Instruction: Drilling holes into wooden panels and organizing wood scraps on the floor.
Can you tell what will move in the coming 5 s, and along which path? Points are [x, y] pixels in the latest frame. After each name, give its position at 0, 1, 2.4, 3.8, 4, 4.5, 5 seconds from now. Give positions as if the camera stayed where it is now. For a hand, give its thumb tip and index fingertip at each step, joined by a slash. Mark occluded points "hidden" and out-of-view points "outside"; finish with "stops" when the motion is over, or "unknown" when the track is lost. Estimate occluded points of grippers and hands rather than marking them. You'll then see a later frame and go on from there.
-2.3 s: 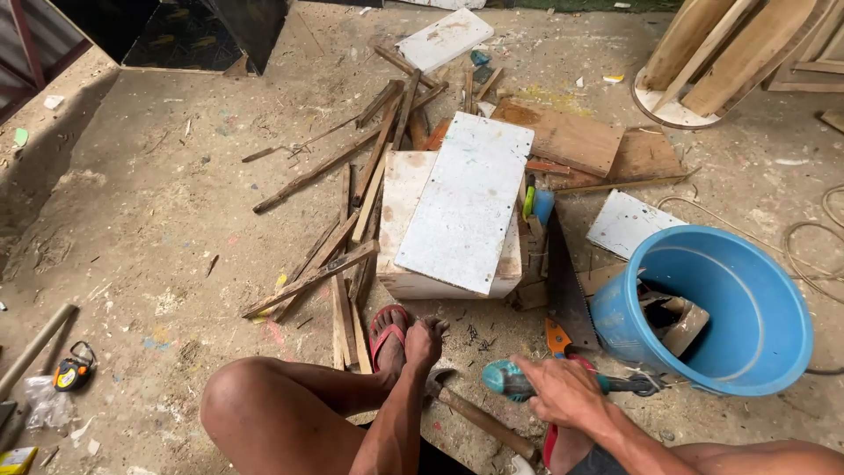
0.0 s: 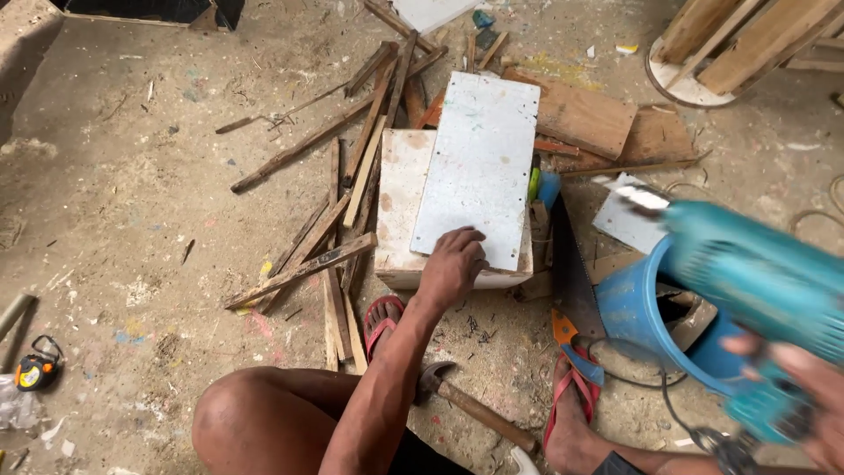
teal electric drill: [752, 277] [628, 312] [596, 317] [612, 292] [616, 292] [612, 279] [609, 281]
white rectangular panel with wooden frame backing: [477, 169] [480, 161] [473, 167] [474, 176] [476, 175] [467, 164] [435, 187]
left hand: [485, 258]/[482, 253] [478, 258]/[480, 241] [464, 265]/[465, 267] [426, 260]/[424, 260] [423, 259]/[423, 258] [411, 235]/[407, 244] [412, 292]/[414, 306]
right hand: [750, 337]/[733, 302] [653, 352]/[638, 323] [628, 344]/[608, 328] [638, 331]/[638, 307] [640, 327]/[641, 310] [637, 316]/[635, 291] [633, 318]/[628, 295]

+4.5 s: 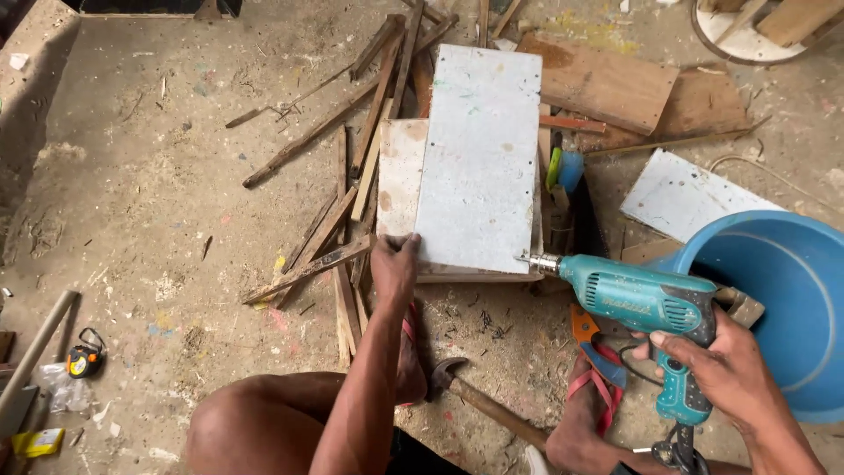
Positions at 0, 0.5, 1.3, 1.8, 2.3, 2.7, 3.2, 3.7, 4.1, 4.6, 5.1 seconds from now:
teal electric drill: [636, 298] [630, 302] [639, 301] [642, 304] [636, 314] [618, 316] [626, 312] [624, 306] [627, 306] [622, 306] [612, 306]
white rectangular panel with wooden frame backing: [479, 158] [443, 187] [449, 182] [449, 183] [451, 189] [458, 167] stops
left hand: [414, 241]/[410, 250] [414, 303]/[417, 316] [426, 310]/[426, 312] [425, 309]/[426, 312] [428, 303]/[426, 316] [411, 279]/[413, 285] [411, 277]/[414, 282] [408, 284]/[409, 282] [410, 282]/[411, 282] [408, 280]/[408, 285] [484, 265]/[484, 268]
right hand: [661, 345]/[662, 314] [655, 348]/[652, 319] [664, 350]/[661, 325] [664, 352]/[661, 328] [660, 362]/[662, 333] [634, 370]/[643, 340] [640, 358]/[643, 338] [642, 355]/[640, 327] [644, 353]/[643, 325] [637, 357]/[642, 328] [629, 361]/[641, 324]

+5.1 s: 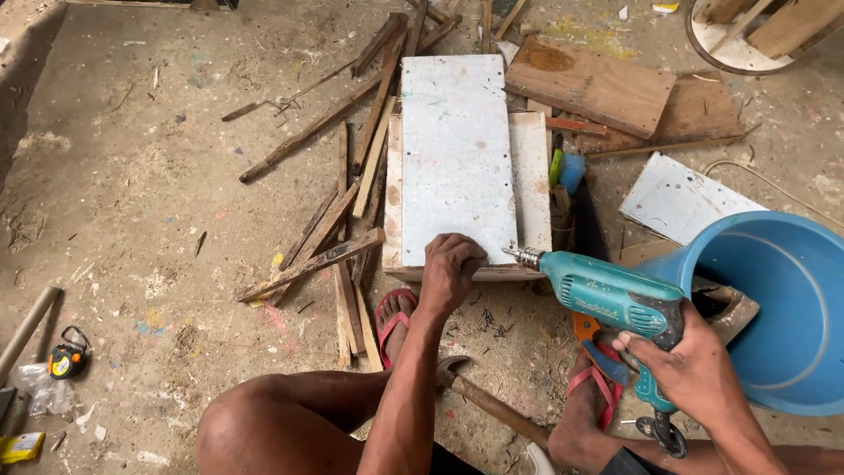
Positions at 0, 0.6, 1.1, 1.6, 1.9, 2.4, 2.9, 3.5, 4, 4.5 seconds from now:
teal electric drill: [613, 296] [611, 312] [615, 323] [630, 285] [590, 267] [570, 259] [563, 252] [541, 257] [532, 243] [530, 257]
left hand: [487, 259]/[488, 262] [485, 266]/[485, 267] [485, 265]/[486, 264] [490, 260]/[491, 259] [488, 258]/[489, 256] [487, 258]/[489, 255] [486, 256]/[489, 255] [486, 258]/[489, 253] [471, 252]/[483, 242] [472, 254]/[479, 249]
right hand: [631, 347]/[641, 313] [638, 360]/[631, 333] [643, 363]/[636, 337] [669, 341]/[665, 295] [629, 323]/[631, 262] [613, 304]/[614, 230] [610, 301]/[601, 225] [601, 288]/[556, 220] [580, 280]/[557, 204] [579, 295]/[550, 218]

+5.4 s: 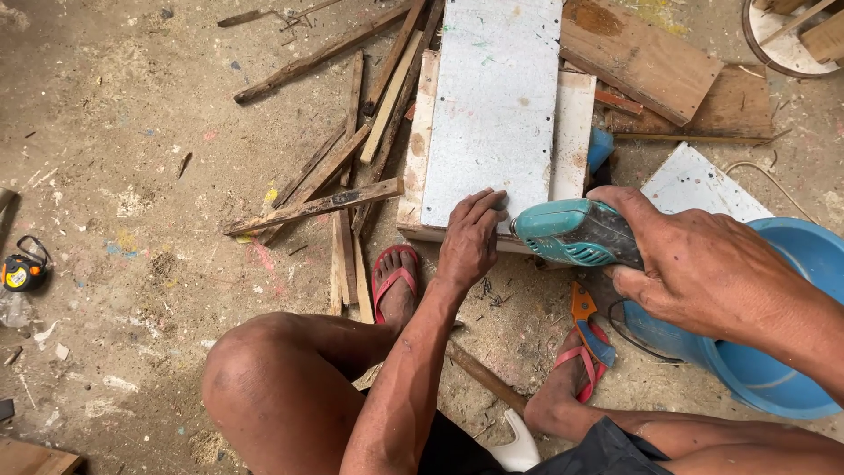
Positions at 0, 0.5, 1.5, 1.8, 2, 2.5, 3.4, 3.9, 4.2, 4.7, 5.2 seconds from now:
teal electric drill: [574, 234] [566, 232] [843, 216] outside hidden hidden [548, 255] [612, 253] [606, 251] [583, 241] [564, 232]
left hand: [500, 222]/[505, 220] [498, 222]/[504, 221] [504, 211]/[508, 209] [525, 266]/[523, 271] [482, 304]/[478, 294] [506, 297]/[502, 295] [428, 221]/[434, 220] [425, 207]/[424, 202] [443, 210]/[448, 208] [464, 211]/[466, 210] [458, 209]/[462, 207]
right hand: [632, 276]/[607, 194] [619, 268]/[600, 192] outside outside unknown

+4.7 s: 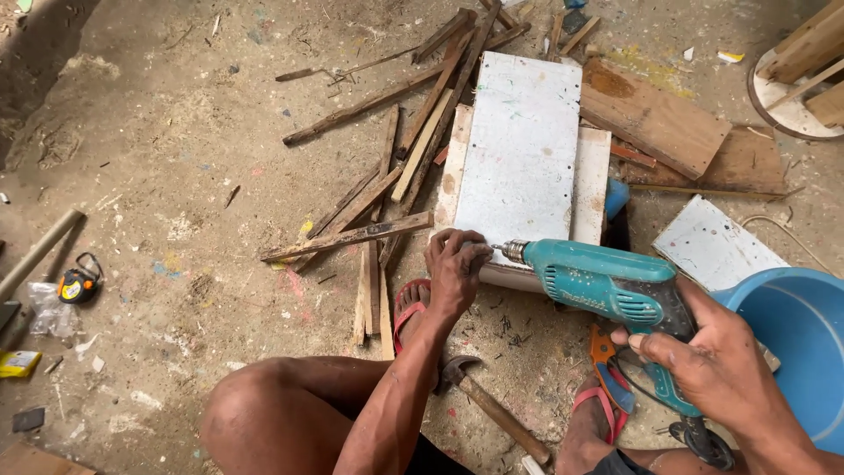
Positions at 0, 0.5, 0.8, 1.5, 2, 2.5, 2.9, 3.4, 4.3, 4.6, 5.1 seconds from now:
teal electric drill: [603, 282] [581, 273] [575, 271] [529, 244] [531, 241] [524, 243] [514, 245] [707, 275] outside [784, 345] [580, 351]
white rectangular panel with wooden frame backing: [520, 156] [520, 156] [520, 156] [520, 156] [520, 156] [520, 156] [520, 156] [520, 156] [514, 178] [514, 168] [517, 160]
left hand: [489, 252]/[491, 252] [484, 251]/[487, 249] [485, 250]/[488, 249] [474, 247]/[480, 241] [466, 239]/[462, 231] [468, 237]/[462, 229] [467, 238]/[462, 232] [468, 232]/[463, 232] [515, 306]/[550, 279] [519, 269]/[503, 284] [525, 262]/[508, 266]
right hand: [648, 339]/[635, 280] [636, 328]/[627, 252] [628, 324]/[624, 250] [580, 281]/[554, 208] [582, 281]/[557, 206] [575, 280]/[546, 207] [566, 277]/[531, 214] [736, 345]/[763, 278] [816, 401]/[838, 371] [751, 382]/[776, 359] [587, 374]/[588, 345]

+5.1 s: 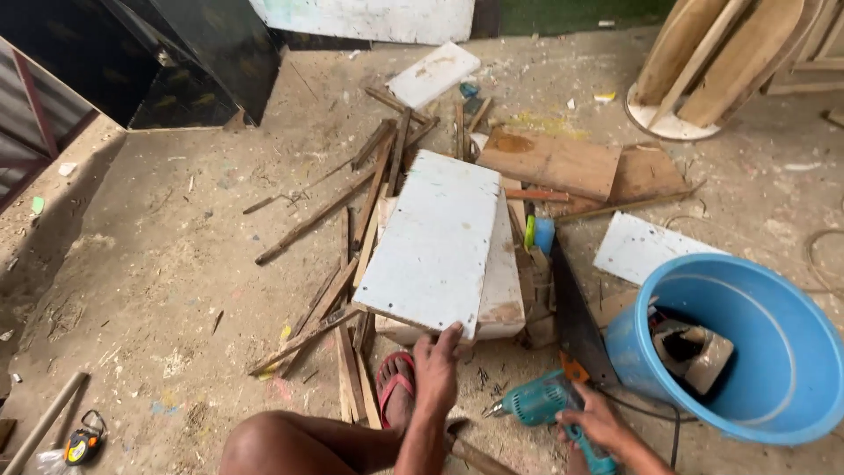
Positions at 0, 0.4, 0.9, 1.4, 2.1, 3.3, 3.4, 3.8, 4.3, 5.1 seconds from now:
teal electric drill: [543, 398] [534, 406] [536, 419] stops
white rectangular panel with wooden frame backing: [434, 241] [461, 250] [451, 246] [451, 253] [427, 212] [460, 215] stops
long weathered wooden strip with dark marks: [305, 340] [305, 340] [305, 340] [275, 327] [268, 344] [387, 315] [388, 310] [389, 310] [387, 321] [391, 317]
left hand: [450, 329]/[446, 335] [362, 280]/[359, 267] [351, 326]/[347, 297] [368, 298]/[379, 276] [339, 278]/[347, 282] [474, 305]/[473, 285] [473, 304]/[473, 285] [474, 297]/[478, 285] [445, 310]/[440, 296] [429, 321]/[424, 308]
right hand: [560, 419]/[557, 390] [555, 425]/[563, 402] [557, 354]/[566, 338] [523, 303]/[554, 272] [499, 279]/[511, 266] [515, 299]/[517, 269] [518, 297]/[516, 271] [514, 293]/[515, 271] [513, 293]/[509, 275] [523, 291]/[513, 272]

